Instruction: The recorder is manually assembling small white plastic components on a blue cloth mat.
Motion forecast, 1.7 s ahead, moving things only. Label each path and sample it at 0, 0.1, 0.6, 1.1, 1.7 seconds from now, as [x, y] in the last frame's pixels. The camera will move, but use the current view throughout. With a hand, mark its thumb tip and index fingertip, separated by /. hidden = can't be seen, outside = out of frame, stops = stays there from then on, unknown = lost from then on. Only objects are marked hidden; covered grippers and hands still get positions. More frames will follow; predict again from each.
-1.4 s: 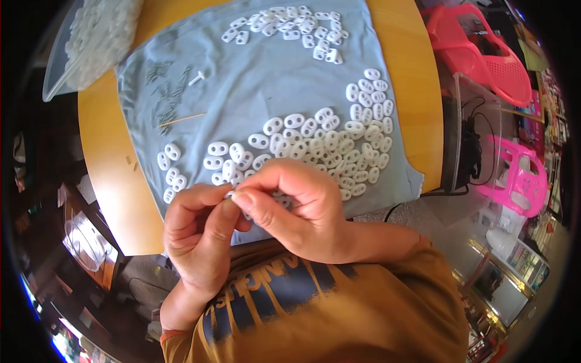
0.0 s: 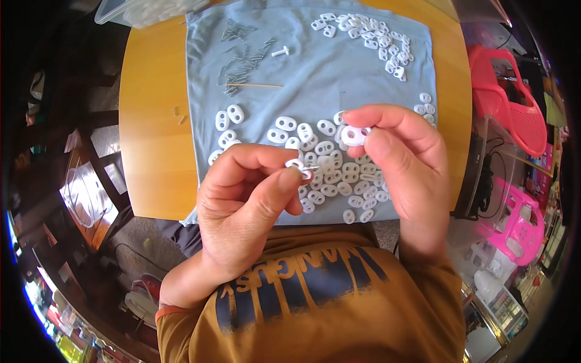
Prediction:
white oval two-hole cord-lock shell: [356, 136] [349, 145] [325, 157] stops
right hand: [370, 133]/[354, 105] [369, 160]/[344, 128] [338, 162]/[318, 142] [336, 153]/[312, 117] [333, 159]/[314, 135]

